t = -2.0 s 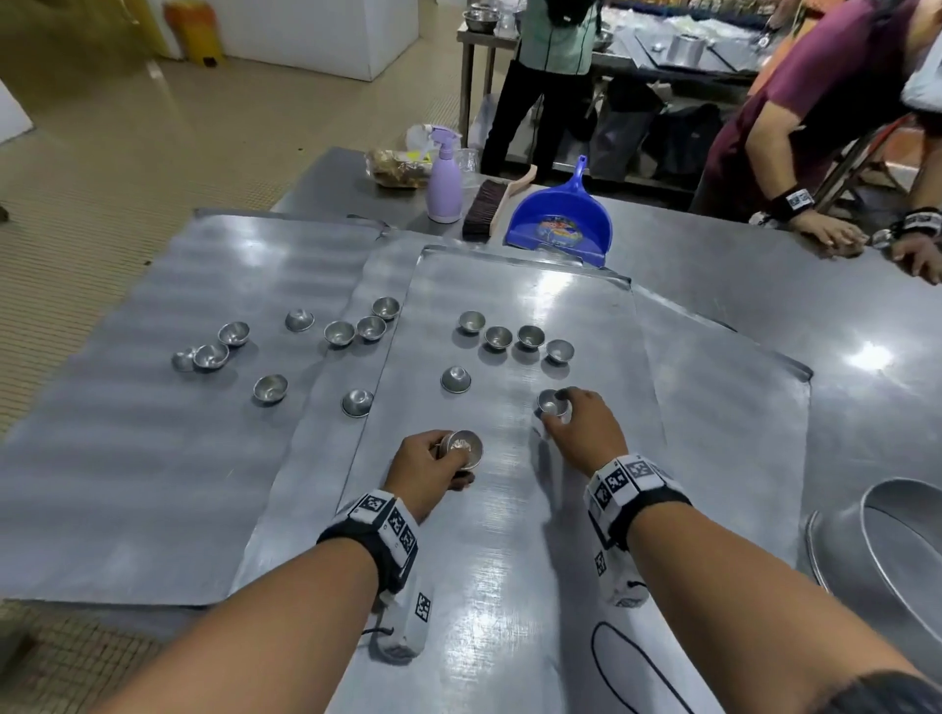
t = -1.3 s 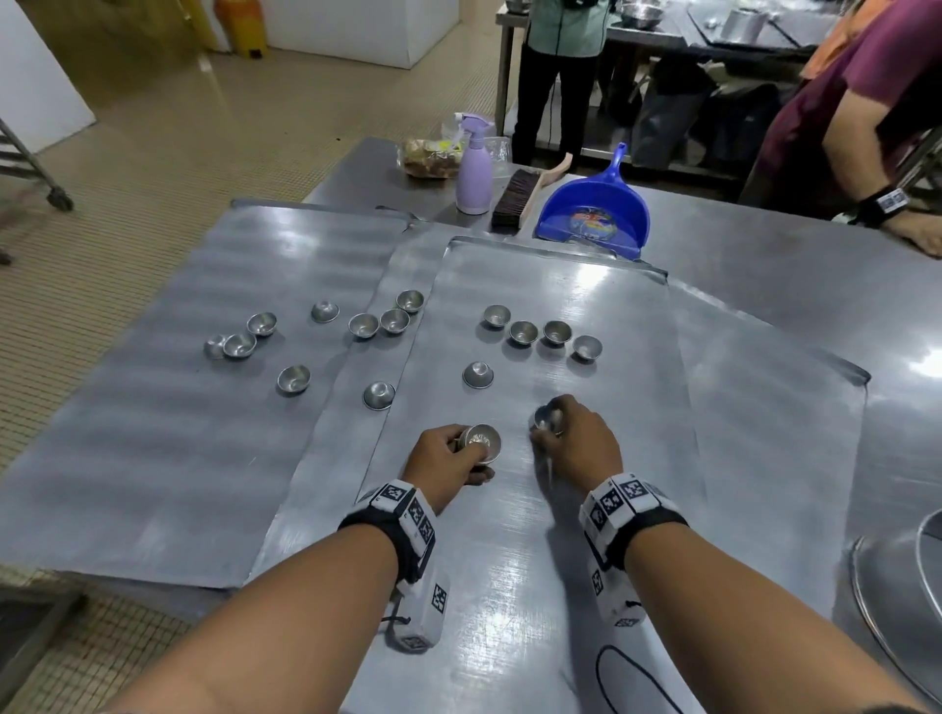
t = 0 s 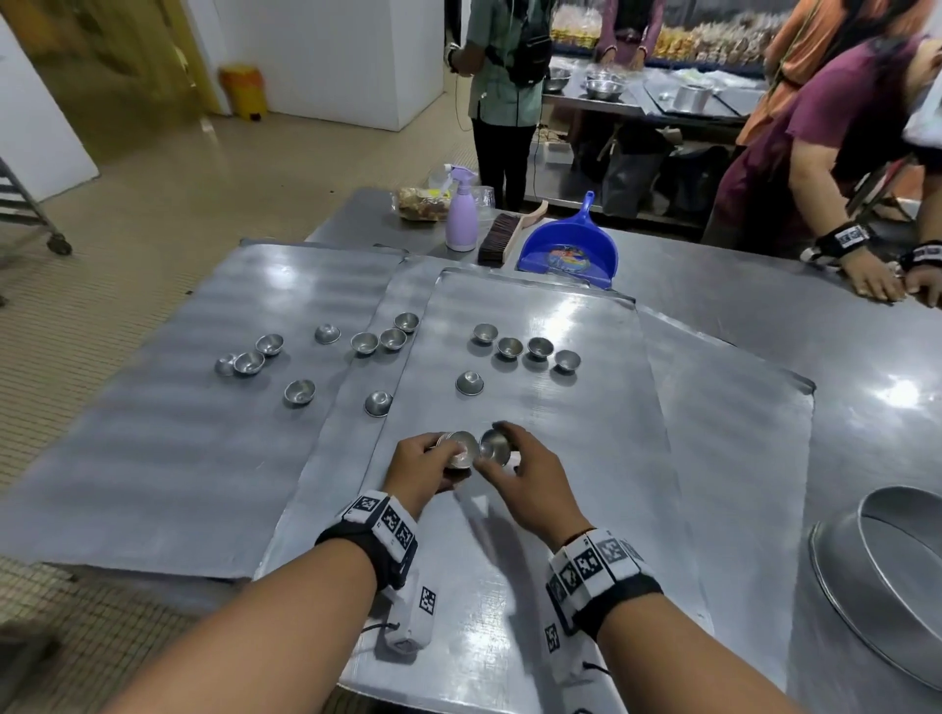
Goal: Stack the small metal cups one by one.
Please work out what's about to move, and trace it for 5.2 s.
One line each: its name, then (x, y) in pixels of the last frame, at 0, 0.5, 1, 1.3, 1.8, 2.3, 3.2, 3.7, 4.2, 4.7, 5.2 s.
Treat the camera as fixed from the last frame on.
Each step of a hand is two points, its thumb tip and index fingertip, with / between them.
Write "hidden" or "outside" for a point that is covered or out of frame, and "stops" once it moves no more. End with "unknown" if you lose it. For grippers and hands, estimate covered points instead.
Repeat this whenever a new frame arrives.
stack of small metal cups: (459, 450) (417, 457) (415, 441) (418, 443) (414, 443) (413, 441) (415, 442) (380, 477) (296, 508) (185, 460) (174, 455)
small metal cup: (495, 446) (430, 450) hidden hidden hidden hidden hidden hidden hidden hidden hidden
small metal cup: (469, 383) (469, 383) (469, 383) (466, 382) (467, 399) (472, 431) (479, 459) (438, 461) (311, 493) hidden hidden
left hand: (455, 450)/(463, 449) (412, 429)/(422, 450) (418, 439)/(419, 439) (418, 439)/(419, 438) (415, 440)/(416, 440) (415, 439)/(417, 440) (418, 440)/(419, 439) (386, 472)/(386, 470) (280, 491)/(301, 499) (190, 462)/(191, 467) (174, 459)/(181, 459)
right hand: (476, 459)/(491, 426) (415, 471)/(437, 416) (473, 415)/(485, 395) (467, 375)/(473, 352) (466, 402)/(469, 380) (461, 438)/(472, 437) (469, 473)/(481, 449) (421, 481)/(431, 442) (295, 527)/(302, 469) (226, 461)/(248, 434) (276, 382)/(292, 374)

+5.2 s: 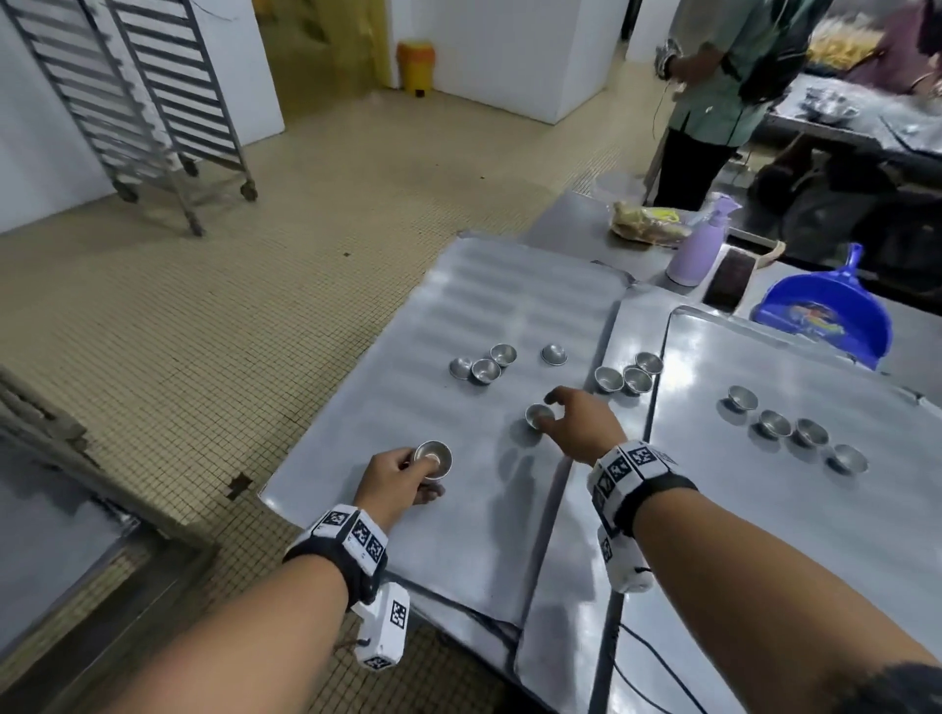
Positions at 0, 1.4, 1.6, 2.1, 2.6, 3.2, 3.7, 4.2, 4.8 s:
stack of small metal cups: (431, 459) (442, 445) (436, 445) (436, 442) (436, 432) (425, 437) stops
small metal cup: (539, 418) (465, 440) (456, 438) (452, 435) hidden hidden hidden hidden hidden
small metal cup: (461, 368) (461, 368) (461, 368) (461, 368) (461, 368) (461, 368) (456, 366) (449, 384) (504, 447)
left hand: (432, 464)/(437, 466) (436, 439)/(446, 443) (422, 428)/(446, 437) (427, 427)/(445, 433) (440, 425)/(442, 437) (426, 437)/(429, 442) stops
right hand: (541, 411)/(547, 401) (451, 464)/(461, 425) (440, 456)/(454, 422) (440, 445)/(454, 411) (443, 449)/(466, 409) (477, 369)/(480, 374) (458, 363)/(463, 368) (441, 392)/(449, 377) (498, 448)/(509, 463)

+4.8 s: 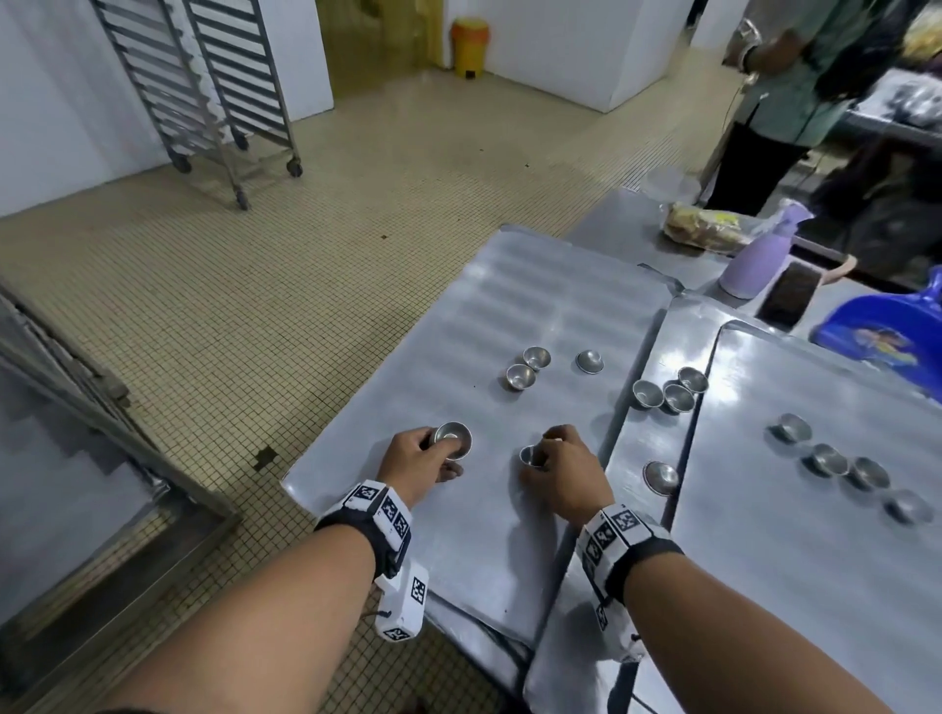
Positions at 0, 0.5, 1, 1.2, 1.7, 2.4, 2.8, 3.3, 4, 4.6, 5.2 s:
stack of small metal cups: (452, 440) (456, 444) (463, 448) (463, 450) (485, 456) (472, 440) (471, 440) (471, 440) (483, 443) (544, 479) (534, 464)
small metal cup: (531, 456) (545, 470) (494, 443) (481, 445) (498, 450) hidden hidden hidden hidden hidden hidden
small metal cup: (520, 377) (520, 377) (520, 377) (520, 377) (520, 377) (520, 377) (517, 375) (523, 414) (566, 477) (620, 484) (631, 460)
left hand: (455, 442)/(456, 447) (458, 445)/(459, 448) (459, 441)/(466, 449) (453, 427)/(477, 439) (483, 441)/(493, 454) (472, 442)/(475, 447) (472, 440)/(474, 446) (470, 442)/(474, 447) (477, 442)/(482, 450) (536, 479)/(535, 482) (542, 456)/(532, 458)
right hand: (526, 458)/(535, 474) (533, 474)/(543, 451) (468, 461)/(489, 420) (461, 461)/(478, 422) (472, 466)/(490, 426) (528, 398)/(534, 388) (511, 395)/(509, 391) (522, 425)/(520, 423) (547, 492)/(561, 471) (597, 494)/(609, 467) (606, 464)/(620, 449)

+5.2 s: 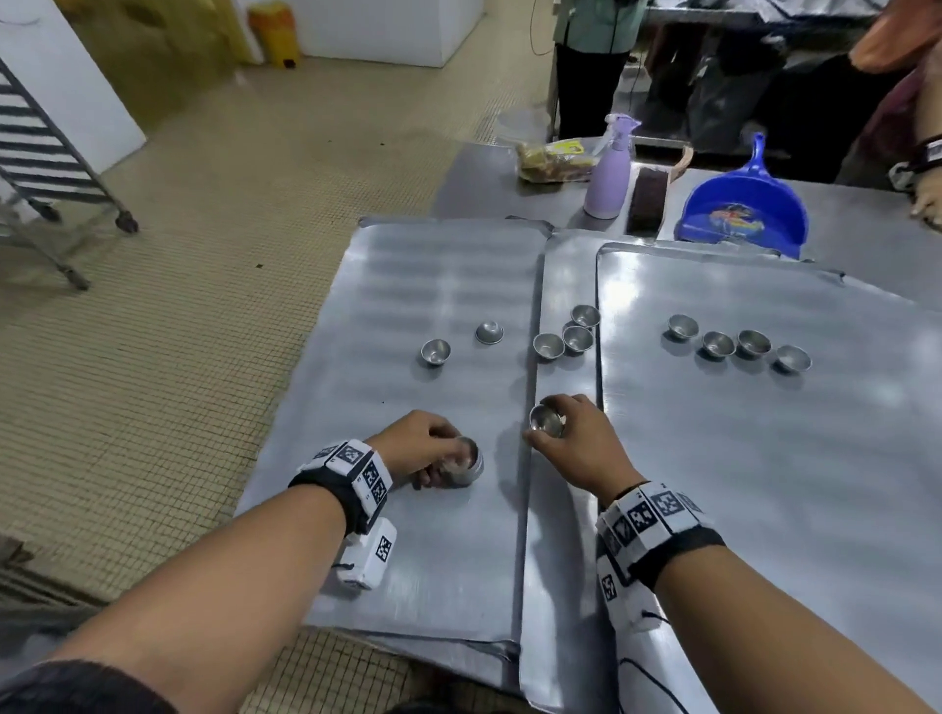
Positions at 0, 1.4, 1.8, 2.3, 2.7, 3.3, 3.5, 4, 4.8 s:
small metal cup: (548, 420) (469, 378) (432, 372) hidden hidden hidden hidden hidden hidden
small metal cup: (434, 352) (422, 378) (419, 379) (436, 378) (460, 374) (454, 375) (454, 376) (451, 380) (446, 382)
small metal cup: (581, 421) (581, 421) (581, 421) (575, 422) (571, 423) (548, 413) (551, 409) (556, 418) (557, 424)
left hand: (466, 450)/(459, 453) (417, 381)/(427, 373) (413, 369)/(435, 371) (435, 382)/(443, 382) (458, 379)/(466, 378) (450, 379)/(459, 378) (450, 380)/(459, 379) (446, 384)/(456, 381) (441, 386)/(452, 384)
right hand: (526, 433)/(537, 413) (451, 395)/(468, 356) (417, 394)/(433, 350) (559, 411)/(565, 390) (574, 423)/(576, 423) (547, 416)/(552, 399) (545, 419)/(552, 408) (543, 430)/(556, 421) (547, 436)/(554, 433)

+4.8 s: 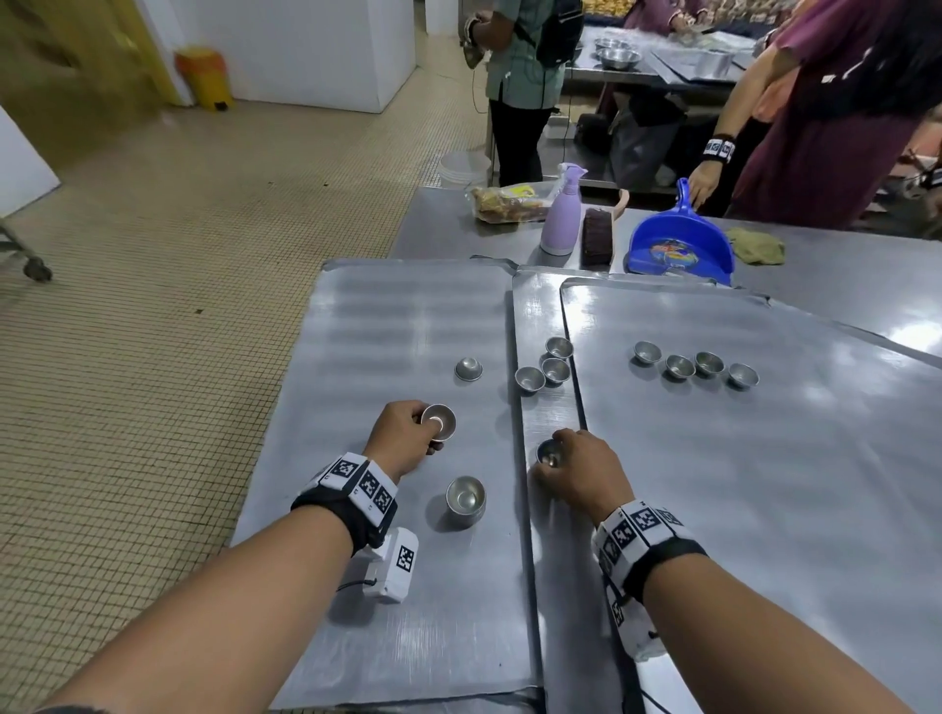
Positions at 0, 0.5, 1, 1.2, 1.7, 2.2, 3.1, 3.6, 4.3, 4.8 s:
small metal cup: (437, 423) (438, 405) (431, 400) (432, 404) (425, 410) (454, 402) (444, 397) (436, 401) (450, 406) (458, 406)
small metal cup: (551, 453) (465, 396) hidden hidden hidden hidden hidden hidden hidden hidden
small metal cup: (530, 380) (530, 380) (530, 380) (530, 380) (524, 390) (540, 425) (460, 392) hidden hidden hidden
small metal cup: (555, 371) (555, 371) (555, 371) (555, 371) (555, 371) (555, 371) (555, 371) (555, 371) (554, 370) (538, 409)
left hand: (432, 426)/(443, 424) (431, 405)/(445, 404) (429, 404)/(436, 404) (427, 406)/(434, 405) (420, 412)/(426, 409) (451, 408)/(459, 401) (439, 394)/(456, 404) (431, 402)/(439, 404) (447, 408)/(453, 404) (454, 408)/(461, 404)
right hand: (542, 466)/(549, 462) (447, 418)/(463, 384) (447, 414)/(465, 382) (516, 396)/(520, 388) (525, 402)/(521, 405) (531, 443)/(535, 428) (443, 411)/(459, 376) (468, 414)/(485, 399) (547, 382)/(543, 381) (524, 418)/(529, 412)

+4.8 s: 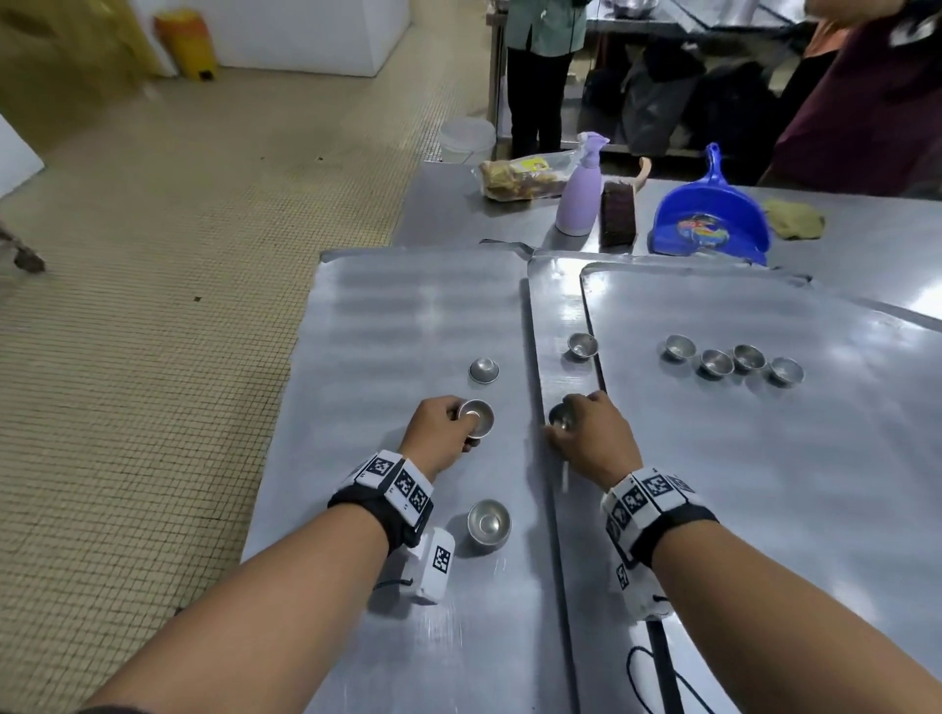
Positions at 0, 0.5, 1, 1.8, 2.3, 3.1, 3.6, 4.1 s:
small metal cup: (475, 418) (469, 425) (471, 407) (435, 423) (435, 423) (436, 423) (442, 421) (460, 405)
small metal cup: (562, 417) (534, 416) (484, 399) hidden hidden hidden hidden hidden
small metal cup: (484, 369) (484, 369) (484, 369) (483, 367) (479, 368) (484, 396) (479, 400) (473, 397)
left hand: (471, 421)/(480, 417) (468, 427)/(474, 425) (464, 401)/(480, 409) (434, 425)/(440, 426) (433, 423)/(440, 428) (434, 423)/(440, 426) (448, 420)/(453, 420) (455, 395)/(466, 405)
right hand: (549, 429)/(554, 421) (511, 429)/(524, 409) (466, 416)/(480, 373) (485, 369)/(490, 354) (481, 379)/(481, 362) (477, 407)/(485, 383) (460, 418)/(477, 380) (455, 420)/(476, 371)

